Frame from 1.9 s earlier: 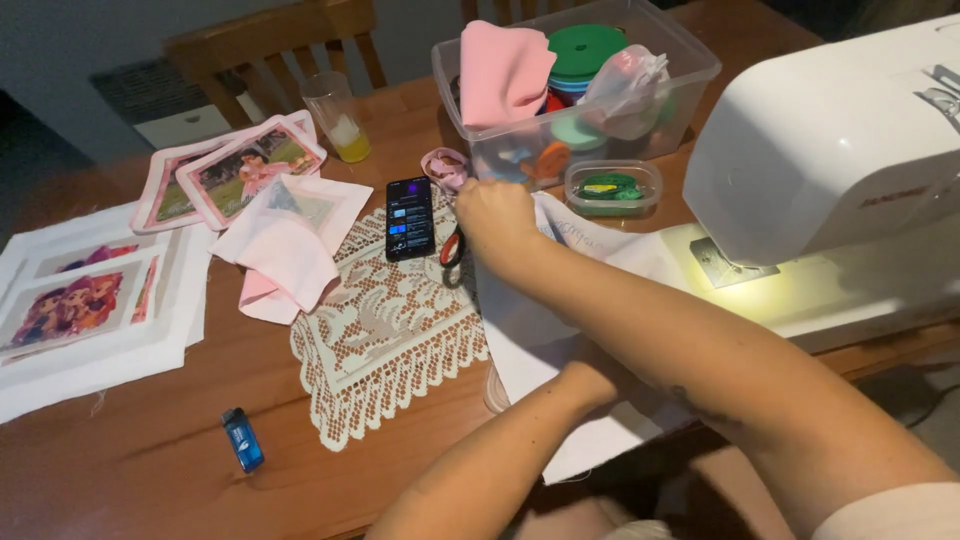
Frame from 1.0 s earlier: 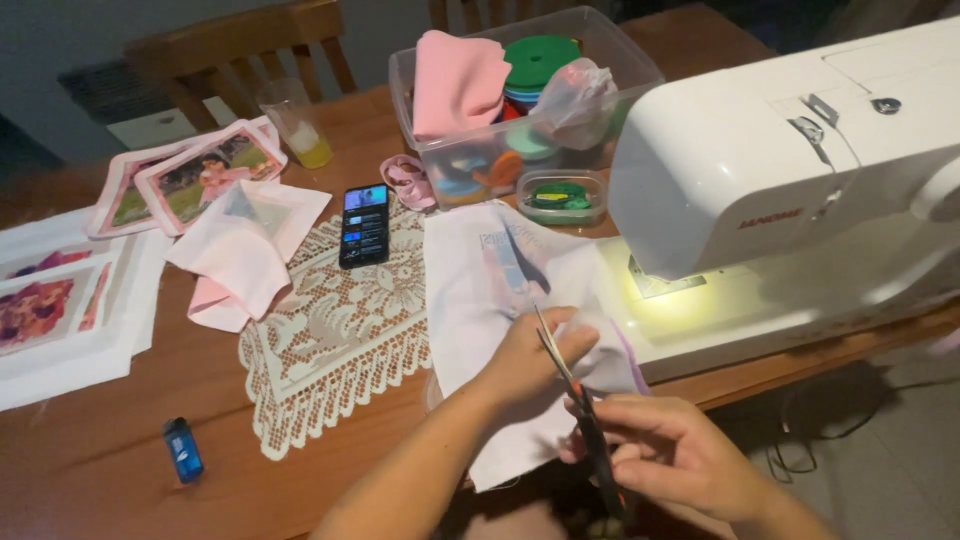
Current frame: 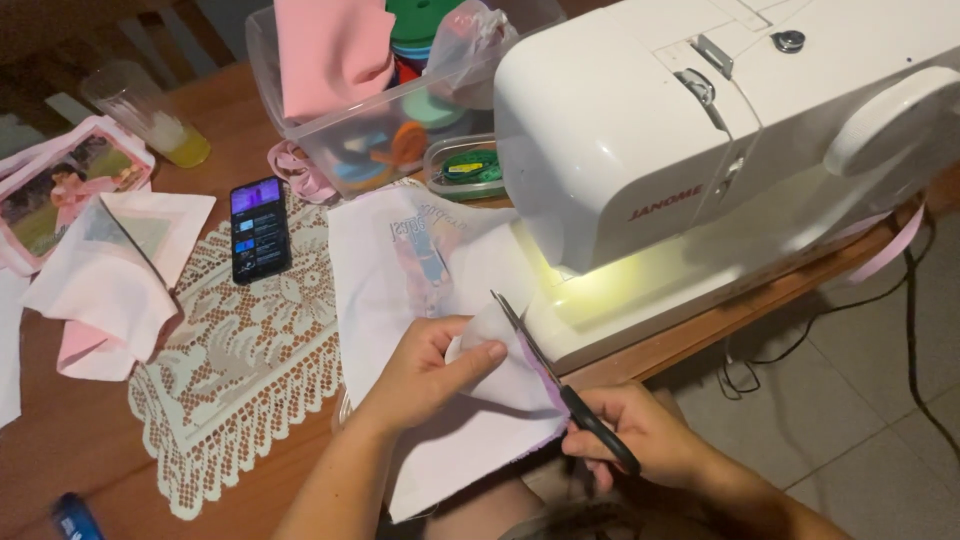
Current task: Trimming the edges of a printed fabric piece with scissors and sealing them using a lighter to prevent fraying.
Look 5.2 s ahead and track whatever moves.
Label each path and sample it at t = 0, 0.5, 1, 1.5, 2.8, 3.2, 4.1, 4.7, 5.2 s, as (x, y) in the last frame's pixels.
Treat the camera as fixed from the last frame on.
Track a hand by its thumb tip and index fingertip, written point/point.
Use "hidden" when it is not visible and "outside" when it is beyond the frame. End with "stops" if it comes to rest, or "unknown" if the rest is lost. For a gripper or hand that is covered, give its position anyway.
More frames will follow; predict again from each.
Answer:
black and red handled scissors: (564, 391) (650, 419) (764, 365) (767, 294) (358, 331) (492, 502) outside outside outside
white fabric printed with three cartoon girls and a name: (442, 330) (429, 355) (544, 465) (485, 514) (313, 379) (298, 395) (298, 403) stops
left hand: (500, 349)/(499, 368) (570, 477)/(557, 450) (424, 482)/(408, 479) outside (376, 423)/(356, 375) outside outside outside outside
right hand: (559, 445)/(579, 452) (612, 437)/(608, 419) (695, 409)/(668, 391) (782, 375)/(761, 306) (404, 367)/(403, 319) outside/(490, 518) outside outside outside

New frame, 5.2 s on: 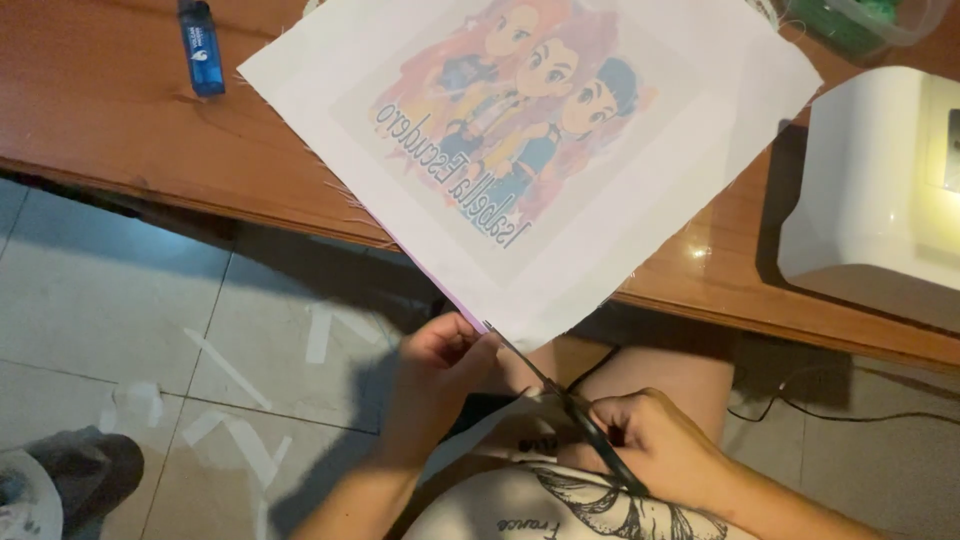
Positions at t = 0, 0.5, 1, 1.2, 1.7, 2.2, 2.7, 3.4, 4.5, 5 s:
black and red handled scissors: (561, 396) (554, 386) (543, 375) (538, 371) (523, 358) (510, 352) (490, 335) (475, 312) (452, 313) (440, 300)
white fabric printed with three cartoon girls and a name: (528, 112) (523, 108) (521, 96) (521, 105) (519, 105) (517, 100) (487, 97) (472, 96) (504, 126) (545, 140)
left hand: (494, 339)/(495, 350) (494, 337)/(492, 349) (501, 340)/(493, 352) (503, 347)/(489, 357) (494, 344)/(489, 354) (493, 343)/(489, 350) (495, 341)/(508, 345) (499, 329)/(490, 339) (530, 355)/(516, 364) (606, 371)/(596, 374)
right hand: (559, 455)/(608, 462) (550, 444)/(602, 451) (532, 429)/(593, 425) (524, 428)/(580, 419) (504, 418)/(563, 407) (494, 409)/(548, 397) (472, 389)/(521, 384) (477, 363)/(522, 361) (472, 352)/(498, 345) (460, 341)/(492, 331)

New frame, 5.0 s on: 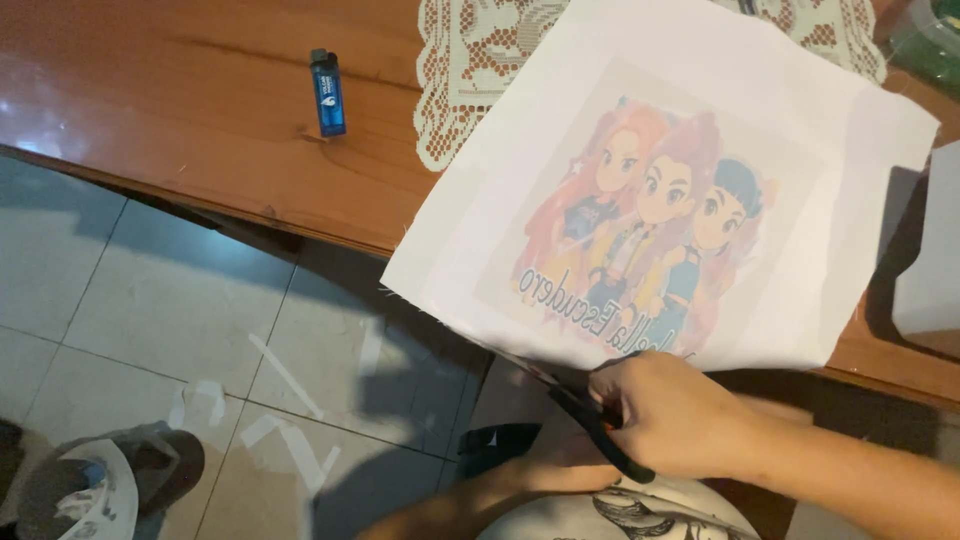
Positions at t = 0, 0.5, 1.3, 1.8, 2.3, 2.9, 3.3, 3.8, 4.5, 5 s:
black and red handled scissors: (564, 396) (551, 387) (534, 380) (512, 376) (489, 362) (476, 353) (655, 192) (578, 172) (565, 92) (811, 405)
white fabric printed with three cartoon girls and a name: (653, 225) (658, 225) (671, 232) (664, 239) (662, 240) (673, 225) (673, 225) (623, 200) (601, 182) (597, 197)
thin white and purple fabric strip: hidden hidden hidden (661, 461) (645, 443) (622, 427) (477, 343) hidden hidden hidden
left hand: (697, 466)/(686, 467) (737, 454)/(725, 451) (658, 454)/(650, 435) (659, 453)/(659, 441) (661, 457)/(638, 467) (657, 454)/(659, 449) (433, 335)/(427, 320) (446, 310)/(463, 296) (498, 276)/(495, 241) (556, 345)/(561, 353)
right hand: (585, 443)/(618, 437) (558, 439)/(617, 427) (529, 442)/(610, 420) (503, 435)/(593, 416) (540, 397)/(557, 399) (468, 410)/(545, 395) (679, 260)/(711, 228) (643, 203)/(616, 154) (639, 123)/(600, 57) (796, 480)/(787, 422)

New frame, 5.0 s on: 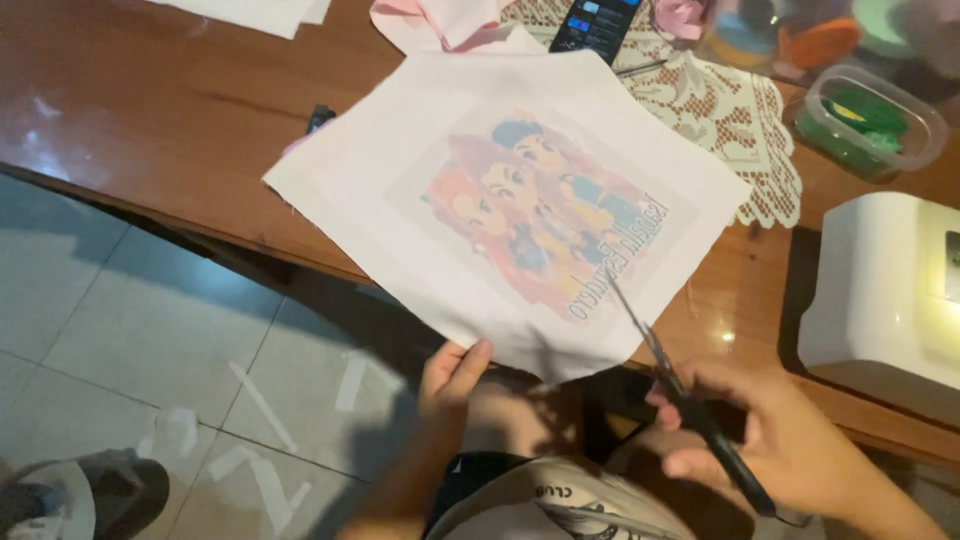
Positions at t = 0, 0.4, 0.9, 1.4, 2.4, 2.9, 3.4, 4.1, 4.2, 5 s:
black and red handled scissors: (682, 397) (682, 485) (626, 461) (628, 461) (620, 459) (608, 457) (607, 459) (606, 454) (611, 458) (601, 450)
white fabric printed with three cartoon girls and a name: (525, 213) (517, 222) (513, 226) (512, 223) (515, 223) (522, 230) (541, 238) (549, 245) stops
left hand: (482, 345)/(488, 357) (553, 400)/(552, 389) (568, 419)/(518, 451) (570, 418)/(527, 451) (567, 426)/(550, 450) (571, 429)/(579, 436) (552, 418)/(548, 443) (566, 424)/(572, 436) (565, 425)/(581, 430) (521, 397)/(516, 410)
right hand: (661, 463)/(666, 419) outside/(703, 526) (627, 527)/(671, 503) (628, 525)/(676, 507) (618, 521)/(683, 515) (607, 513)/(669, 513) (595, 522)/(664, 508) (597, 513)/(659, 504) (599, 515)/(665, 508) (591, 503)/(634, 492)

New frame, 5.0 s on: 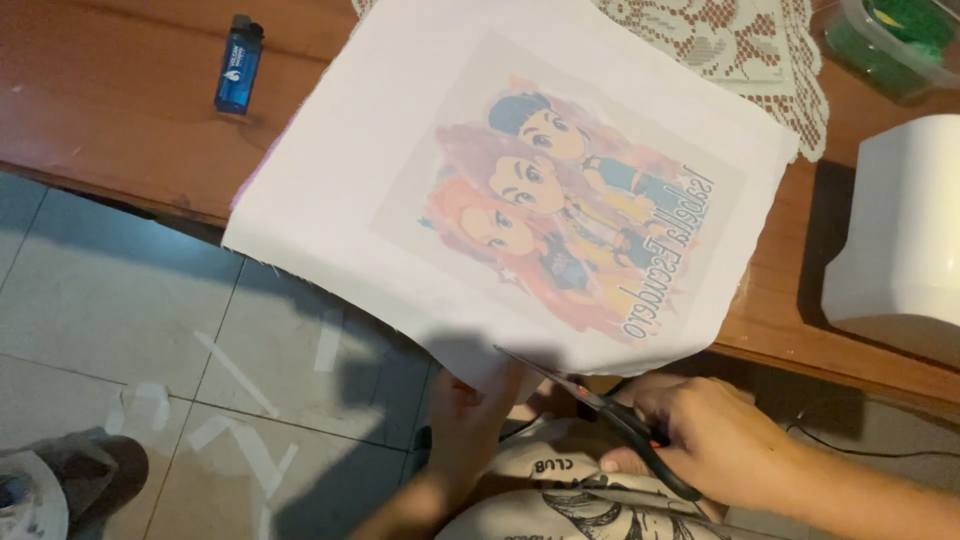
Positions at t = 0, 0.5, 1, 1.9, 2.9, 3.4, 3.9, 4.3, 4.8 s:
black and red handled scissors: (605, 407) (593, 403) (579, 394) (552, 383) (521, 374) (511, 367) (489, 362) (470, 353) (446, 352)
white fabric printed with three cartoon girls and a name: (534, 202) (538, 206) (541, 213) (549, 218) (558, 215) (554, 215) (565, 218) (572, 221) (560, 223)
left hand: (517, 365)/(513, 378) (523, 377)/(527, 374) (531, 379)/(529, 391) (544, 378)/(543, 353) (546, 391)/(518, 391) (543, 395)/(527, 404) (555, 395)/(551, 400) (555, 408)/(540, 423) (555, 399)/(535, 417)
right hand: (600, 464)/(639, 443) (592, 463)/(643, 451) (584, 456)/(638, 448) (553, 455)/(615, 428) (520, 445)/(584, 418) (511, 432)/(582, 413) (493, 420)/(567, 400) (474, 418)/(549, 390) (479, 405)/(521, 386)

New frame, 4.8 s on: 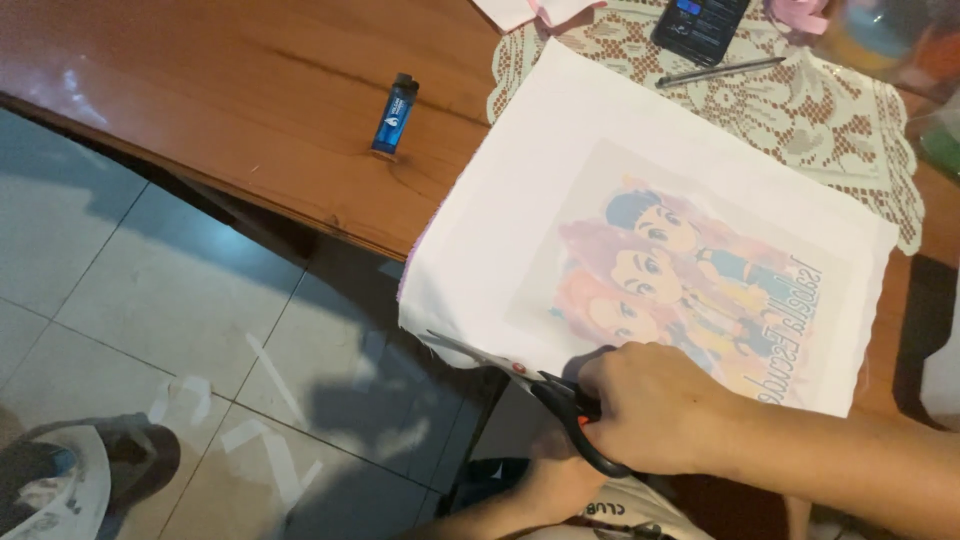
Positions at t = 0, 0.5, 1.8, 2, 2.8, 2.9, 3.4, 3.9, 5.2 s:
black and red handled scissors: (542, 384) (523, 377) (492, 367) (484, 367) (463, 358) (465, 366) (658, 261) (752, 226) (694, 254)
white fabric printed with three cartoon girls and a name: (657, 276) (655, 277) (653, 281) (652, 285) (638, 289) (646, 275) (646, 275) (658, 298) (624, 215)
blue lighter: (394, 116) (394, 116) (394, 116) (394, 116) (394, 116) (394, 116) (394, 116) (394, 116) (394, 78)
wider white fabric strip: hidden hidden (605, 442) (607, 439) (610, 439) (598, 437) (394, 343) hidden hidden
left hand: (628, 444)/(607, 459) (635, 443)/(618, 458) (644, 442)/(644, 422) (642, 446)/(645, 436) (641, 451)/(632, 449) (621, 441)/(610, 421) (341, 336)/(291, 325) (600, 317)/(609, 258) (429, 120)/(413, 93)
right hand: (574, 438)/(613, 426) (518, 442)/(594, 419) (489, 421)/(535, 398) (475, 429)/(532, 397) (465, 415)/(501, 390) (464, 434)/(505, 397) (686, 327)/(718, 279) (782, 282)/(809, 252) (730, 304)/(752, 255)

